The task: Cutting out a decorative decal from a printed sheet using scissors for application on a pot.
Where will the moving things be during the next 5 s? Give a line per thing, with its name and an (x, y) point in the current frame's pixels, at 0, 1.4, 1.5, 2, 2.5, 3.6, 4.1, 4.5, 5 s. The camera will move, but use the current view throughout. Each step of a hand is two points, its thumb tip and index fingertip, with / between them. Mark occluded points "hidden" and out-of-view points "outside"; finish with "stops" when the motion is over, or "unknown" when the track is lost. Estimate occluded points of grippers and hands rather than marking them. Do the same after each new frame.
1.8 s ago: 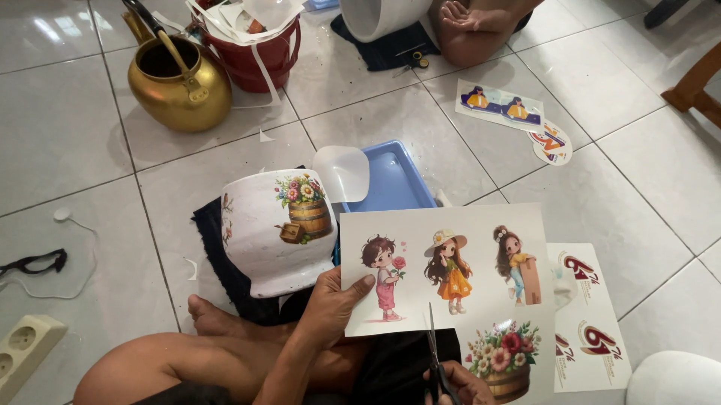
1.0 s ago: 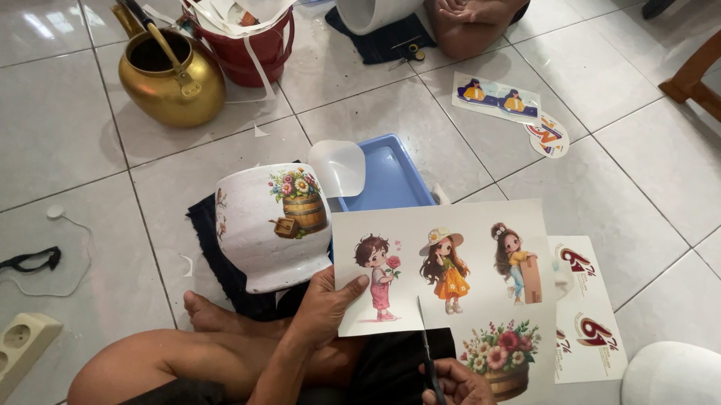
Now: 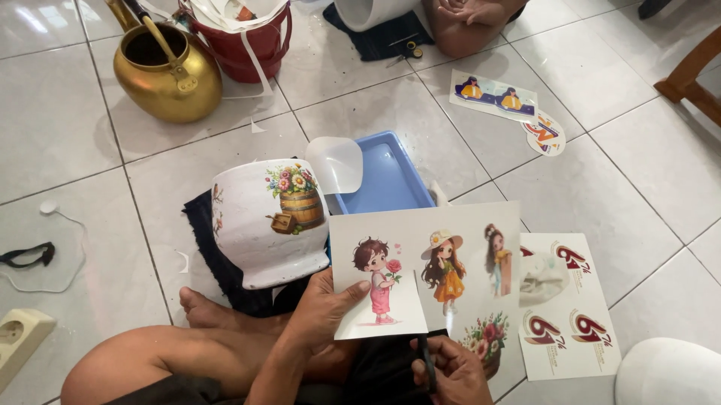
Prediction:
black-handled scissors: (426, 354) (415, 300) (417, 284) (415, 263) (524, 281) (565, 362) (398, 271) (405, 265) (400, 278)
printed decal sheet with girls and flowers: (464, 281) (448, 271) (454, 271) (463, 273) (447, 282) (519, 359) (500, 351) stops
decal of boy holding a rose: (377, 278) (367, 269) (371, 271) (371, 277) (342, 312) (316, 319) (333, 332) (331, 302) (318, 294)
left hand: (370, 284)/(374, 270) (364, 280)/(368, 268) (367, 282)/(369, 270) (366, 289)/(372, 272) (331, 316)/(339, 308) (306, 329)/(316, 328) (322, 342)/(336, 337) (283, 338)/(303, 306) (299, 318)/(301, 303)
right hand: (413, 360)/(412, 345) (397, 309)/(405, 302) (400, 289)/(395, 287) (405, 278)/(405, 276) (508, 288)/(519, 280) (521, 346)/(534, 330) (375, 297)/(387, 273) (373, 274)/(394, 260) (368, 289)/(388, 273)

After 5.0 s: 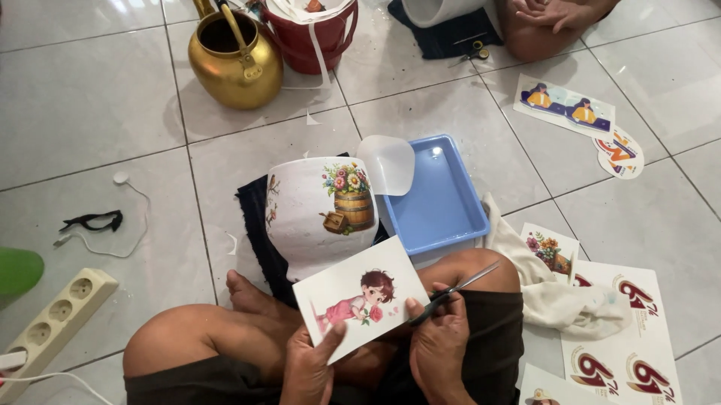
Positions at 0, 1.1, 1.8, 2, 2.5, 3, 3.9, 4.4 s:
black-handled scissors: (446, 295) (390, 339) (388, 346) (390, 343) (384, 330) (375, 313) (364, 277) (370, 278)
decal of boy holding a rose: (360, 299) (327, 288) (328, 291) (327, 291) (330, 288) (321, 282) (308, 252) (311, 255)
left hand: (340, 322)/(343, 306) (319, 312)/(317, 299) (324, 312)/(315, 302) (322, 312)/(313, 299) (323, 311)/(317, 297) (319, 306)/(313, 293) (302, 277)/(298, 270) (302, 278)/(298, 269)
right hand: (412, 301)/(433, 288) (377, 365)/(373, 345) (379, 371)/(368, 348) (381, 366)/(373, 346) (375, 360)/(367, 336) (363, 342)/(356, 322) (349, 306)/(349, 294) (360, 305)/(373, 264)

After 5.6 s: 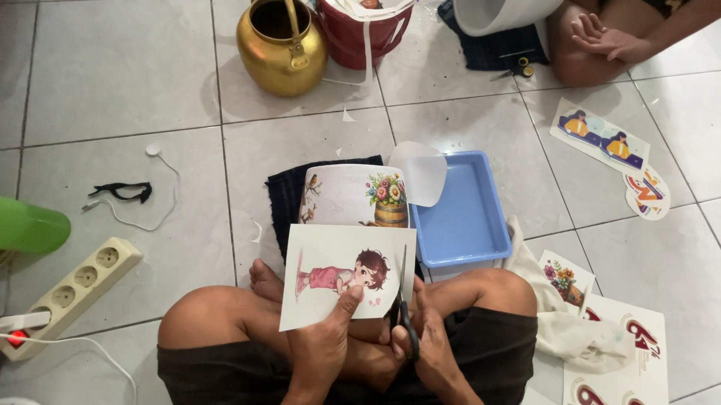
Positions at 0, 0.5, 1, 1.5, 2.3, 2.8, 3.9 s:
black-handled scissors: (401, 301) (401, 311) (398, 313) (394, 313) (399, 324) (402, 322) (391, 344)
decal of boy holding a rose: (344, 276) (340, 274) (339, 275) (337, 280) (333, 279) (336, 281) (334, 289)
left hand: (358, 285)/(320, 257) (352, 291)/(309, 255) (351, 291)/(328, 262) (352, 295)/(336, 270) (338, 289)/(322, 266) (342, 285)/(327, 263) (345, 287)/(338, 281)
right hand: (391, 330)/(404, 269) (399, 341)/(402, 275) (397, 336)/(392, 288) (391, 341)/(385, 295) (392, 353)/(405, 293) (394, 351)/(402, 296) (379, 368)/(395, 295)

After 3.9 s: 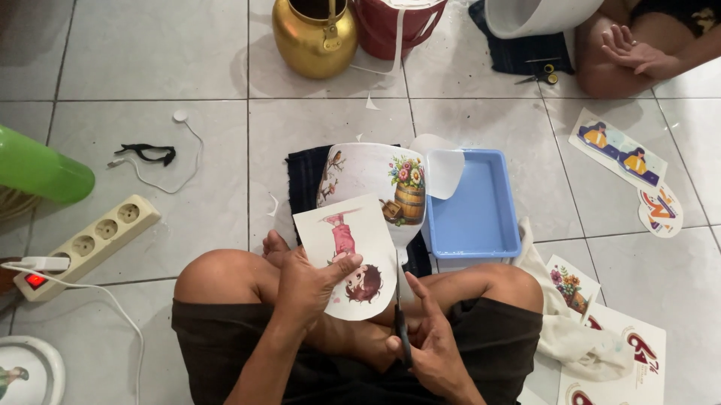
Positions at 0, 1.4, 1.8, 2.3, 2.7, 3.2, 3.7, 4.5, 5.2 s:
black-handled scissors: (400, 316) (425, 325) (435, 327) (428, 317) (433, 293) (435, 302) (429, 313) (419, 318) (419, 316)
decal of boy holding a rose: (349, 258) (379, 289) (387, 301) (377, 308) (388, 270) (384, 274) (372, 272) (360, 273) (367, 273)
left hand: (361, 257)/(354, 251) (394, 290)/(387, 274) (390, 281)/(390, 284) (384, 291)/(383, 298) (378, 293)/(376, 268) (383, 297)/(373, 281) (368, 296)/(360, 276) (351, 286)/(349, 273) (374, 285)/(355, 257)
right hand: (388, 336)/(407, 273) (406, 330)/(426, 273) (416, 332)/(432, 270) (414, 338)/(429, 274) (413, 315)/(439, 276) (422, 326)/(436, 280) (417, 342)/(434, 287) (408, 348)/(424, 287) (403, 340)/(425, 282)

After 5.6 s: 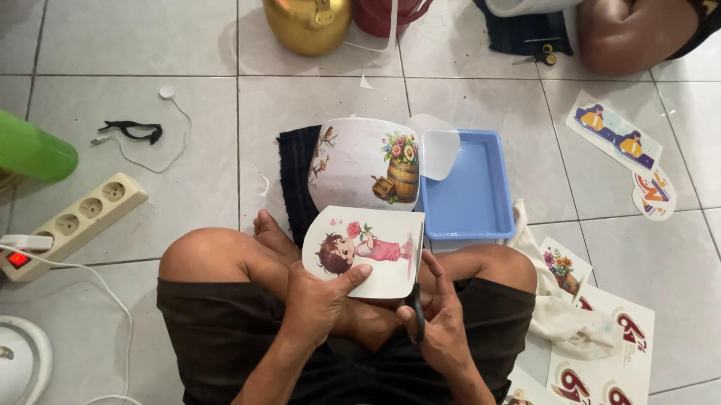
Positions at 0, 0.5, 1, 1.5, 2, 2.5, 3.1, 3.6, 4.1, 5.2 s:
black-handled scissors: (417, 288) (420, 284) (423, 293) (416, 300) (415, 306) (404, 305) (402, 313) (403, 314) (408, 314) (410, 295)
decal of boy holding a rose: (363, 251) (366, 254) (363, 265) (354, 264) (356, 250) (351, 253) (353, 263) (353, 264) (359, 270) (364, 287)
left hand: (370, 264)/(355, 237) (370, 269)/(362, 248) (367, 279)/(360, 258) (351, 279)/(352, 253) (350, 257)/(346, 234) (363, 258)/(351, 236) (365, 272)/(357, 248) (364, 275)/(359, 251) (369, 284)/(364, 259) (372, 305)/(370, 280)
right hand: (399, 309)/(424, 252) (401, 310)/(427, 252) (406, 317)/(421, 254) (406, 333)/(419, 270) (401, 336)/(417, 280) (390, 331)/(406, 266) (387, 343)/(401, 273) (386, 340)/(402, 278) (388, 330)/(406, 266) (390, 316)/(411, 254)

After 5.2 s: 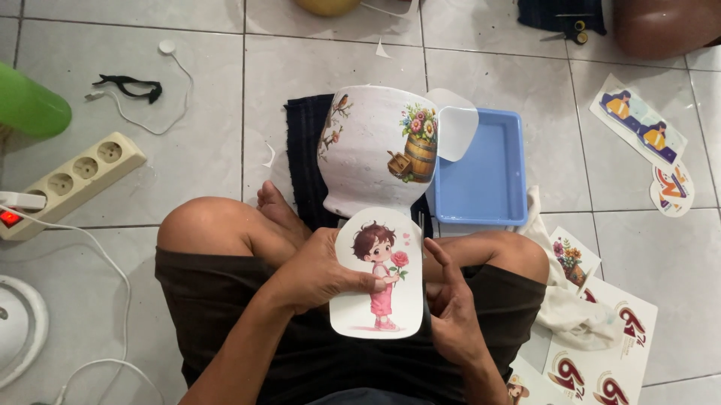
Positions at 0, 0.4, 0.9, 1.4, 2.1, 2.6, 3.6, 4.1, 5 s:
black-handled scissors: (425, 281) (424, 282) (420, 292) (413, 304) (419, 312) (418, 313) (425, 291) (426, 288) (421, 286)
decal of boy holding a rose: (379, 271) (374, 278) (357, 284) (335, 293) (344, 292) (350, 291) (372, 243) (372, 249) (364, 241)
left hand: (387, 290)/(384, 263) (383, 294)/(382, 271) (363, 298)/(367, 276) (336, 306)/(345, 282) (356, 286)/(361, 276) (366, 267)/(362, 277) (373, 269)/(364, 242) (377, 263)/(366, 245) (371, 258)/(357, 235)
right hand: (404, 302)/(428, 238) (410, 308)/(428, 240) (404, 322)/(420, 253) (406, 341)/(410, 270) (409, 346)/(417, 275) (407, 343)/(416, 263) (406, 311)/(431, 258) (408, 309)/(434, 248) (402, 308)/(428, 250)

